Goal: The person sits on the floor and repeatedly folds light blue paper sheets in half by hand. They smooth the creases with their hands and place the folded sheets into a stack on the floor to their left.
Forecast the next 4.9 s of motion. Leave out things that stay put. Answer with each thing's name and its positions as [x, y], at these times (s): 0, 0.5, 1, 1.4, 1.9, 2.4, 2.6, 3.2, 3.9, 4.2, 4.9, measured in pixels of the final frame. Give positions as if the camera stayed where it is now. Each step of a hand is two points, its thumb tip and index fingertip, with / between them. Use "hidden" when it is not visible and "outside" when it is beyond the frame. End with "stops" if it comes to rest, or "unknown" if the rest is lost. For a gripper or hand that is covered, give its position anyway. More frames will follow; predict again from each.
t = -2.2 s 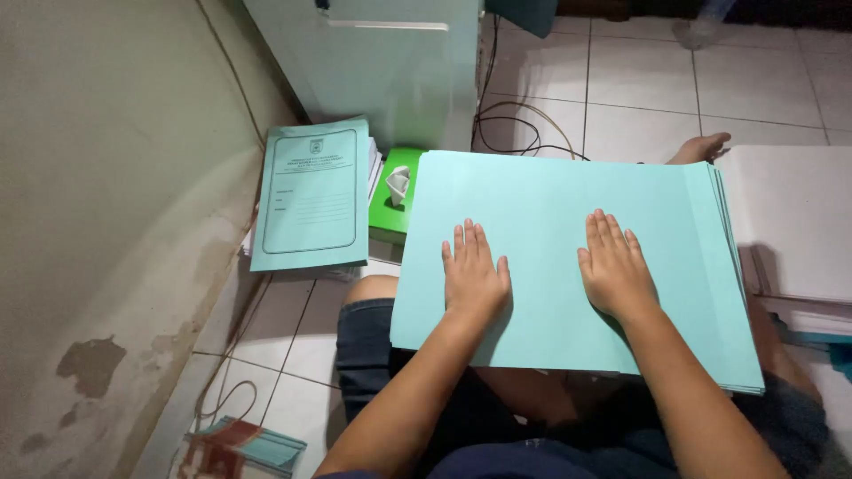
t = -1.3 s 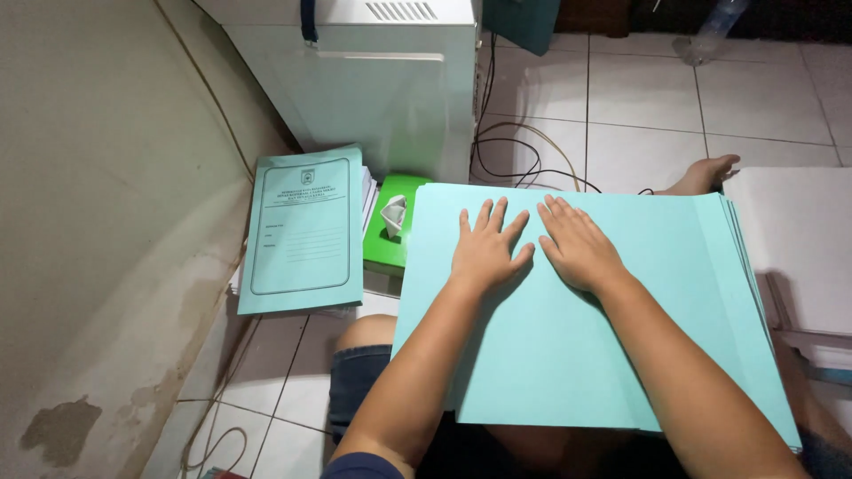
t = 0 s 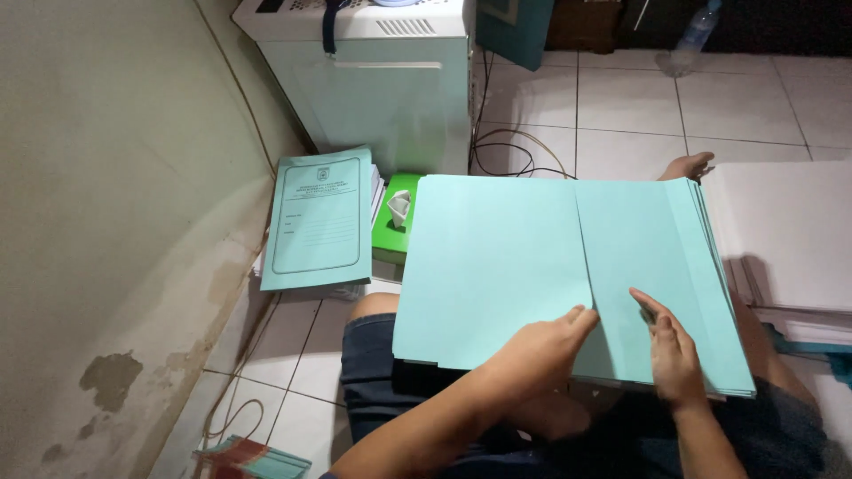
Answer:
light blue printed paper folder: [506, 269] [492, 229] [329, 162] [326, 212] [322, 214] stops
light blue printed paper folder: hidden [593, 272] [593, 272] [593, 272] [593, 272] [593, 272] [593, 272] [528, 286] [516, 288] [517, 290] [482, 280]
left hand: [581, 399]/[593, 338] [355, 296]/[347, 278] [245, 261]/[241, 262] [264, 270]/[263, 272] [261, 274]/[250, 274] [268, 270]/[243, 265] [371, 274]/[366, 265] [410, 291]/[406, 287] [417, 290]/[387, 270] [409, 270]/[394, 270] [635, 288]/[645, 255]
right hand: [663, 313]/[634, 294] [449, 320]/[441, 312] [374, 215]/[379, 205] [366, 236]/[373, 219] [362, 235]/[372, 213] [343, 219]/[373, 192] [514, 247]/[527, 216] [670, 310]/[716, 298] [683, 330]/[702, 304] [693, 332]/[691, 308] [623, 328]/[628, 297]

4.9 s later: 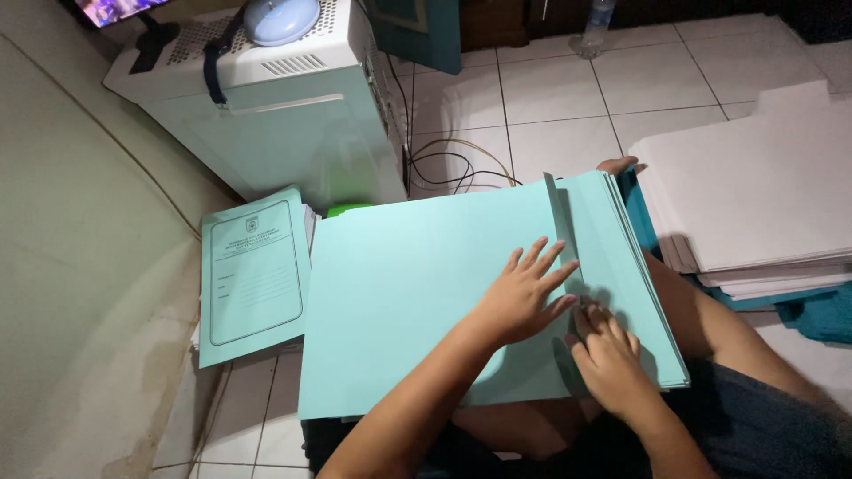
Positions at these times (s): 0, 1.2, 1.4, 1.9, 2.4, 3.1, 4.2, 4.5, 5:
light blue printed paper folder: [439, 299] [456, 302] [458, 299] [452, 299] [453, 303] [454, 295] [488, 293] [472, 297] [470, 291]
left hand: [572, 301]/[577, 264] [553, 256]/[545, 222] [552, 252]/[541, 219] [555, 255]/[542, 218] [550, 252]/[539, 215] [572, 314]/[572, 276] [422, 303]/[406, 319] [409, 318]/[382, 286] [507, 240]/[501, 215]
right hand: [573, 338]/[574, 303] [559, 241]/[554, 211] [548, 215]/[545, 188] [585, 341]/[578, 297] [551, 220]/[546, 192] [601, 350]/[619, 320] [515, 386]/[510, 340] [525, 358]/[531, 309] [533, 362]/[537, 314]

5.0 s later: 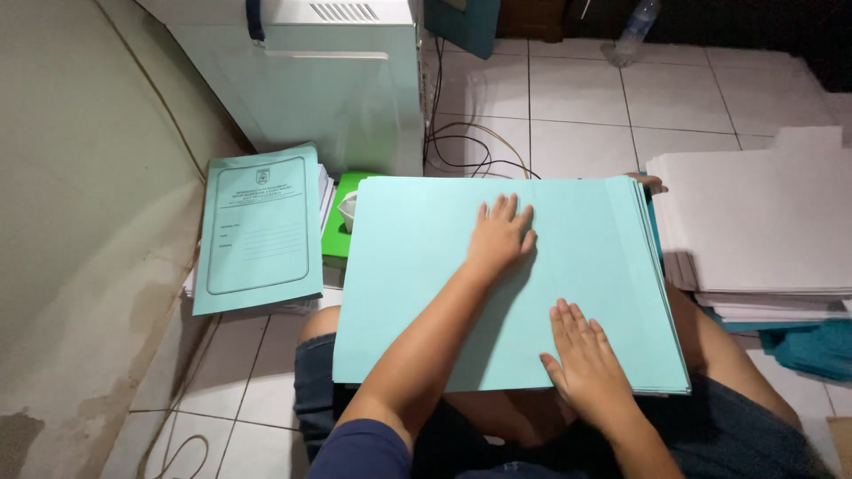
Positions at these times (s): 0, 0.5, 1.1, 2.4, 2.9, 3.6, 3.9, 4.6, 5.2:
light blue printed paper folder: [482, 279] [499, 283] [501, 282] [497, 283] [501, 285] [492, 281] [494, 260] [398, 260] [248, 233]
left hand: [532, 233]/[529, 208] [516, 221]/[508, 193] [457, 225]/[434, 205] [460, 209]/[433, 192] [490, 243]/[473, 211] [491, 363]/[494, 352] [477, 340]/[488, 337] [302, 332]/[306, 319] [193, 294]/[186, 295]
right hand: [544, 356]/[554, 310] [523, 217]/[525, 191] [530, 295]/[538, 263] [522, 212]/[531, 188] [555, 370]/[563, 326] [573, 227]/[548, 223] [561, 320]/[569, 296] [446, 305]/[461, 313] [304, 260]/[307, 220]

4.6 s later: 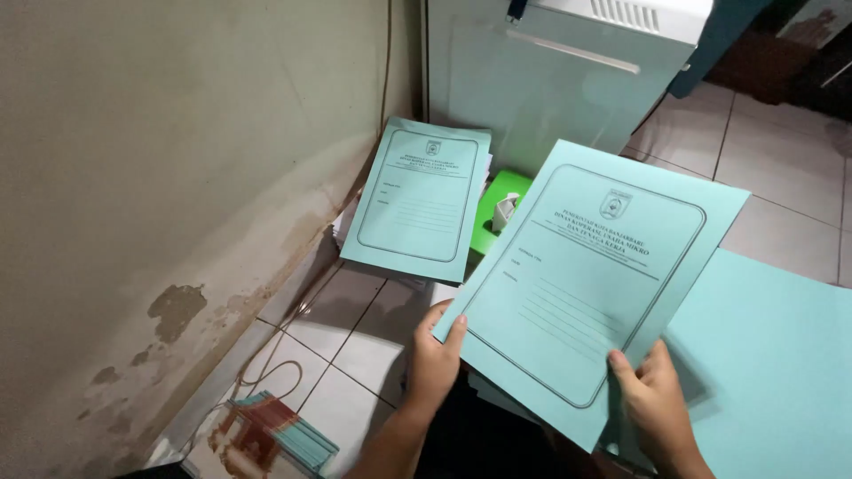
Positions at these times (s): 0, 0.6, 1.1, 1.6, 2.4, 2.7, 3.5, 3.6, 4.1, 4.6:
light blue printed paper folder: [586, 286] [417, 197] [424, 192] [425, 191] [420, 197] stops
light blue printed paper folder: [745, 366] [745, 366] [745, 366] [745, 366] [745, 366] [687, 355] [699, 365] [689, 358] [654, 346] [646, 337]
left hand: [460, 317]/[461, 305] [354, 235]/[344, 233] [383, 272]/[356, 227] [382, 264]/[360, 229] [705, 390]/[717, 389] [793, 409]/[793, 409] [768, 401]/[780, 407] [775, 400]/[800, 403] [831, 382]/[837, 384] [812, 394]/[812, 338]
right hand: [615, 352]/[629, 367] [455, 241]/[470, 203] [466, 235]/[480, 202] [449, 245]/[481, 217] [844, 476]/[850, 455] outside outside outside/[848, 458] outside/[821, 451] outside/[788, 441]

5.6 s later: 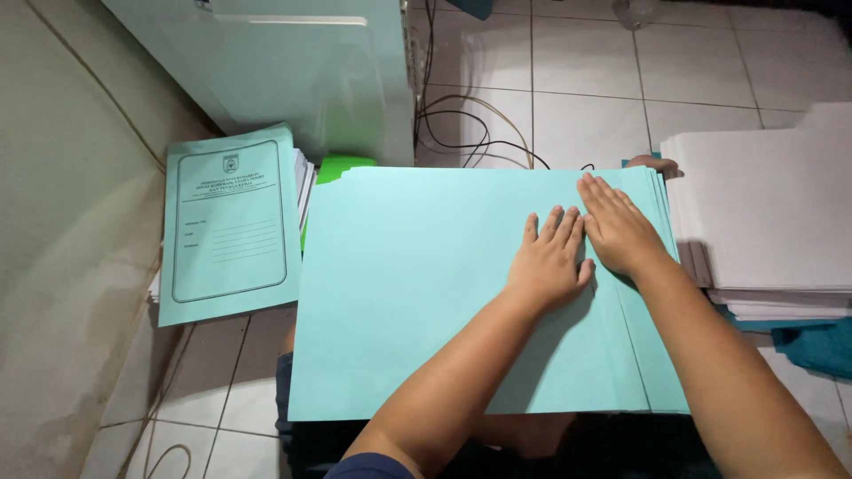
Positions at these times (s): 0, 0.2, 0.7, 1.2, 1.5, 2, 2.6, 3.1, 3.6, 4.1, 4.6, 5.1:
light blue printed paper folder: [463, 287] [465, 287] [457, 288] [469, 290] [465, 291] [460, 283] [547, 276] [514, 263] [502, 276] [498, 282] [509, 281] [515, 282]
left hand: [590, 263]/[580, 222] [589, 263]/[578, 219] [578, 258]/[578, 219] [572, 245]/[573, 215] [589, 255]/[574, 212] [600, 315]/[602, 245] [579, 332]/[584, 307] [457, 285]/[461, 289] [430, 313]/[401, 274] [463, 288]/[447, 235] [520, 254]/[488, 210] [481, 227]/[451, 197]
right hand: [587, 216]/[580, 183] [584, 216]/[578, 182] [624, 378]/[617, 330] [581, 204]/[577, 172] [596, 282]/[597, 243] [625, 373]/[635, 344] [772, 339]/[783, 324] [549, 412]/[533, 359] [542, 351]/[561, 302] [550, 360]/[569, 311] [525, 287]/[542, 246] [531, 270]/[540, 233]

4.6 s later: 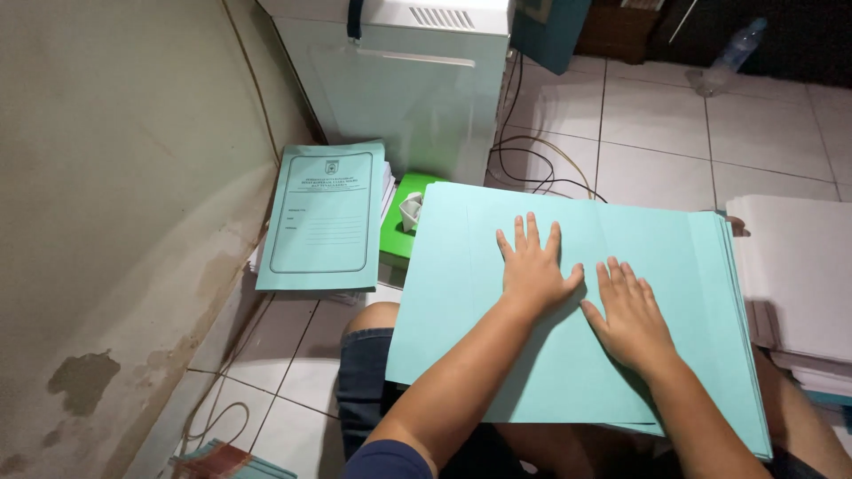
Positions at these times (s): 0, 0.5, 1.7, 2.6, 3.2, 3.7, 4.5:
left hand: [581, 269]/[555, 228] [549, 239]/[522, 213] [519, 233]/[493, 204] [524, 247]/[494, 213] [503, 235]/[479, 213] [520, 307]/[496, 267] [509, 229]/[488, 206]
right hand: [581, 303]/[600, 269] [588, 287]/[600, 257] [594, 323]/[609, 285] [584, 285]/[602, 251] [577, 258]/[594, 233] [604, 353]/[619, 312] [549, 229]/[558, 205]

